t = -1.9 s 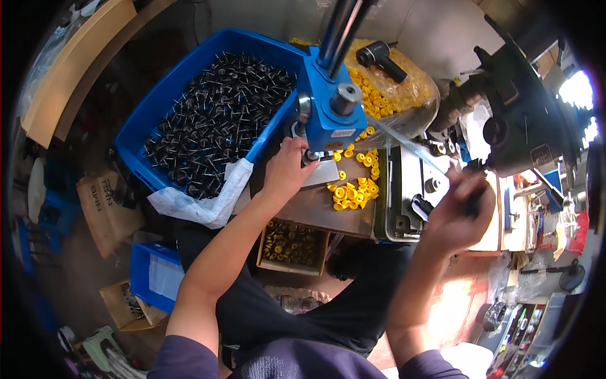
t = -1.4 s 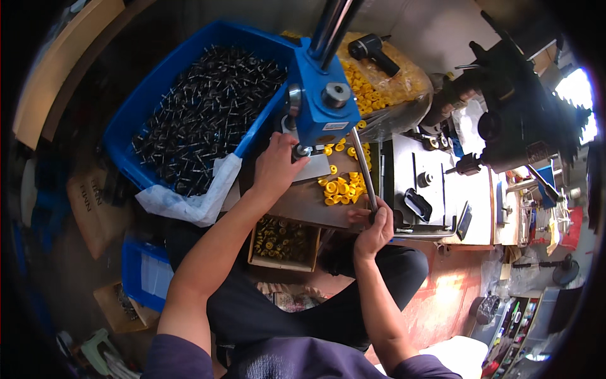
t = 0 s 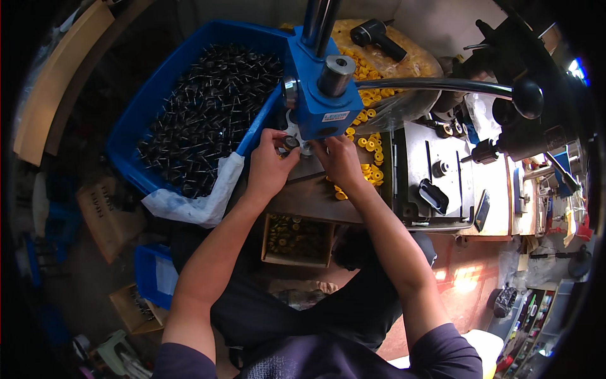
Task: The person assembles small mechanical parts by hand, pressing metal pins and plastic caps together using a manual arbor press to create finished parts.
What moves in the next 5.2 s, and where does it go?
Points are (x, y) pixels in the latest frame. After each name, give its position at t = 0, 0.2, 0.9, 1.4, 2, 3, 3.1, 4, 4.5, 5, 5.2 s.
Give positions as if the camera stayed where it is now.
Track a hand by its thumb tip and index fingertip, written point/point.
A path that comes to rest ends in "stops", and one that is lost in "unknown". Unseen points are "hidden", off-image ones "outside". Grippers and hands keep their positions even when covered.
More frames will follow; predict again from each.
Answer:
steel press lever with black ball knob: (453, 85) (453, 85) (453, 85) (413, 121) (369, 158) (447, 85) stops
black wheel with metal pin: (287, 144) (282, 143) (303, 146) (298, 146) (300, 145) (298, 220) (294, 221) hidden hidden hidden hidden
black wheel with metal pin: hidden hidden hidden hidden hidden hidden hidden hidden (187, 103) (289, 146) (281, 140)
yellow plastic cap: hidden (289, 141) (306, 143) (302, 143) (304, 142) (299, 217) (295, 219) hidden hidden hidden hidden
yellow plastic cap: hidden hidden hidden hidden hidden hidden hidden (351, 161) (355, 162) (364, 152) (325, 151)
left hand: (298, 148)/(285, 137) (298, 149)/(285, 138) (309, 154)/(300, 136) (304, 151)/(290, 134) (308, 152)/(295, 131) (297, 236)/(295, 233) (288, 229)/(286, 229) (149, 121)/(150, 117) (184, 103)/(178, 104) (290, 145)/(294, 141) (293, 138)/(293, 134)
right hand: (316, 143)/(319, 140) (323, 151)/(317, 145) (335, 148)/(331, 141) (511, 134)/(490, 139) (396, 203)/(386, 194) (345, 181)/(349, 160) (339, 175)/(342, 157) (351, 169)/(350, 156) (358, 169)/(352, 153) (365, 155)/(363, 145) (328, 153)/(330, 143)

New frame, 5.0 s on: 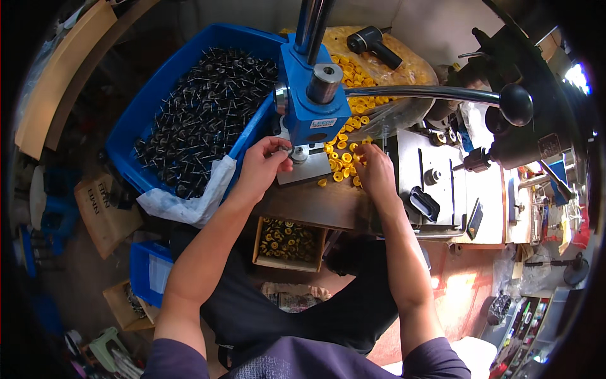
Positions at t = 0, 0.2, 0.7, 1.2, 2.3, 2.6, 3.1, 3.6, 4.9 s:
steel press lever with black ball knob: (440, 92) (440, 92) (440, 92) (440, 92) (426, 136) (445, 95) (445, 95) (445, 95) (419, 133)
black wheel with metal pin: (283, 150) (276, 144) (282, 143) (299, 148) (299, 145) (295, 137) (281, 147) (277, 145) (298, 150)
yellow plastic cap: (358, 158) (319, 156) (300, 152) hidden hidden hidden (287, 144) (285, 140) (300, 145)
left hand: (284, 149)/(289, 145) (288, 142)/(288, 138) (292, 140)/(290, 135) (309, 152)/(299, 137) (303, 154)/(293, 139) (302, 145)/(290, 131) (297, 150)/(286, 138) (289, 148)/(285, 140) (306, 156)/(295, 136)
right hand: (359, 161)/(358, 151) (321, 158)/(324, 149) (307, 158)/(313, 154) (425, 123)/(410, 104) (516, 191)/(497, 157) (365, 143)/(365, 139) (352, 156)/(350, 154) (313, 147)/(313, 142) (509, 167)/(496, 140)

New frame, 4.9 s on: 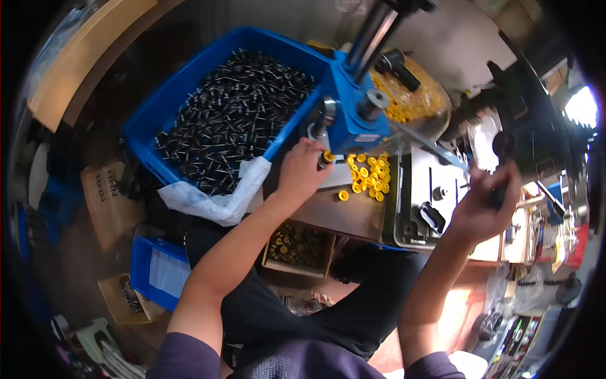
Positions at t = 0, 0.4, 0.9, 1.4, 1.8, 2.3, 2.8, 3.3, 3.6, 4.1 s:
steel press lever with black ball knob: (443, 154) (392, 187) (461, 120) (466, 124) (466, 124) (466, 124) (466, 124) (466, 124) (464, 122) (393, 186)
black wheel with metal pin: hidden hidden hidden hidden hidden hidden (310, 152) (321, 159) (325, 158) (333, 158)
yellow plastic cap: hidden hidden hidden hidden hidden (352, 160) (326, 163) hidden hidden hidden
left hand: (332, 166)/(323, 146) (335, 169)/(325, 151) (330, 157)/(322, 144) (302, 112)/(300, 115) (302, 81)/(302, 78) (302, 128)/(293, 125) (320, 149)/(312, 146) (331, 161)/(320, 145) (332, 166)/(322, 149) (336, 168)/(324, 150)
right hand: (512, 187)/(503, 164) (406, 223)/(397, 207) (505, 141)/(479, 111) (370, 170)/(367, 166) (366, 178)/(364, 175) (358, 160)/(359, 154) (342, 167)/(338, 160) (383, 152)/(383, 144) (541, 133)/(520, 114) (408, 221)/(400, 208)

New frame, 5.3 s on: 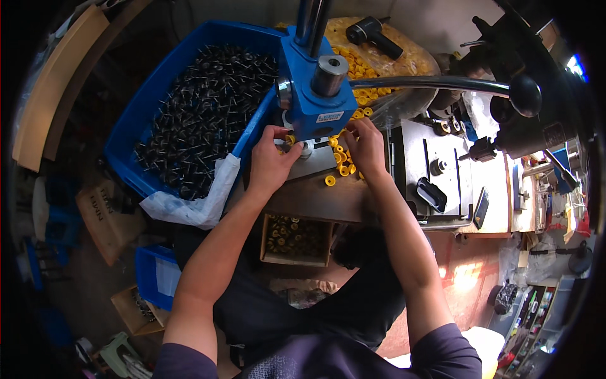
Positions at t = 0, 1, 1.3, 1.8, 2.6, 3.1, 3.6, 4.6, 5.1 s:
steel press lever with black ball knob: (447, 82) (447, 82) (441, 94) (380, 165) (450, 83) stops
black wheel with metal pin: (282, 143) (303, 145) (305, 144) (307, 145) (286, 169) hidden hidden hidden hidden
black wheel with metal pin: hidden hidden hidden hidden hidden hidden (194, 68) (291, 138) (308, 145)
yellow plastic cap: (290, 139) (306, 141) (308, 140) (309, 142) (291, 159) hidden hidden hidden hidden
yellow plastic cap: (344, 132) hidden hidden hidden (283, 178) hidden hidden hidden hidden
left hand: (301, 144)/(288, 133) (313, 152)/(297, 130) (315, 151)/(301, 133) (317, 153)/(301, 135) (286, 149)/(294, 159) (200, 75)/(193, 74) (192, 71)/(187, 74) (293, 138)/(299, 131) (309, 152)/(300, 132)
right hand: (346, 133)/(345, 128) (399, 115)/(390, 106) (540, 88)/(531, 57) (398, 202)/(392, 184) (347, 153)/(346, 144) (340, 157)/(337, 156) (347, 153)/(346, 149) (325, 147)/(319, 142) (369, 124)/(364, 117)

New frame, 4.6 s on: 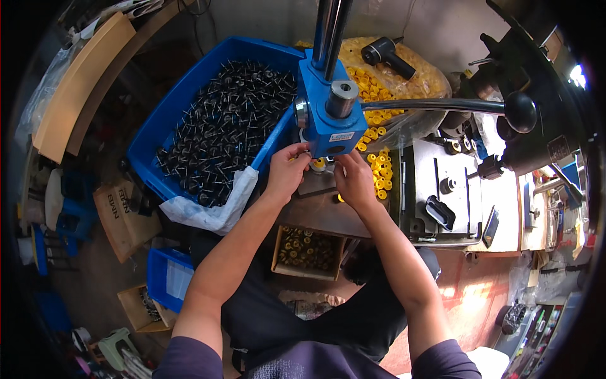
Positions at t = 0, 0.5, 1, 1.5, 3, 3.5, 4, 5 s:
steel press lever with black ball knob: (450, 104) (450, 104) (416, 182) (410, 183) (454, 101) (454, 101) (454, 101) (398, 183)
black wheel with metal pin: (307, 154) (322, 161) (324, 159) (324, 158) (295, 157) (303, 156) (320, 160) (320, 161)
yellow plastic cap: (319, 163) hidden hidden hidden (303, 150) (310, 151) (323, 156) (323, 158)
left hand: (309, 154)/(314, 148) (323, 169)/(315, 150) (328, 168)/(315, 154) (328, 167)/(317, 153) (310, 154)/(300, 151) (316, 159)/(309, 148) (327, 168)/(314, 150) (328, 169)/(316, 150)
right hand: (338, 165)/(333, 160) (380, 144)/(376, 136) (463, 224)/(444, 204) (449, 225)/(440, 205) (330, 163)/(328, 155) (342, 165)/(337, 157) (401, 139)/(396, 131) (425, 222)/(414, 209)

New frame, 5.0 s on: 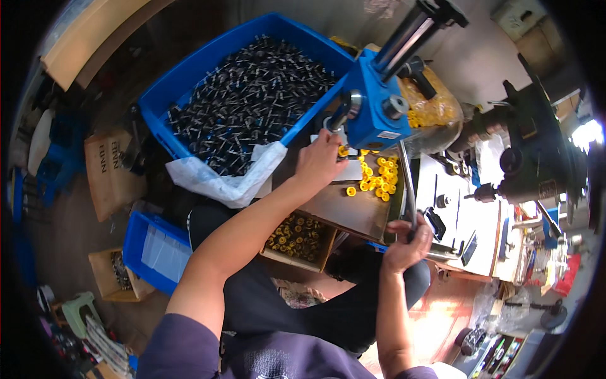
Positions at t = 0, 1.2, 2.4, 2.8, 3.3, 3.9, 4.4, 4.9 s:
steel press lever with black ball knob: (410, 188) (481, 126) (481, 126) (481, 126) (481, 126) (490, 135) (401, 184) (479, 130)
black wheel with metal pin: (340, 153) (276, 219) hidden hidden hidden hidden hidden hidden
yellow plastic cap: (343, 150) (278, 216) hidden hidden hidden hidden hidden hidden
left hand: (346, 162)/(338, 141) (268, 230)/(266, 221) (230, 110)/(229, 107) (331, 148)/(327, 141) (337, 142)/(334, 133) (345, 161)/(336, 142) (348, 163)/(338, 145) (343, 151)/(331, 137)
right hand: (427, 227)/(418, 215) (345, 163)/(347, 155) (374, 157)/(372, 150) (351, 153)/(351, 145) (359, 159)/(356, 153) (559, 162)/(544, 121) (410, 220)/(401, 207) (529, 151)/(511, 115)

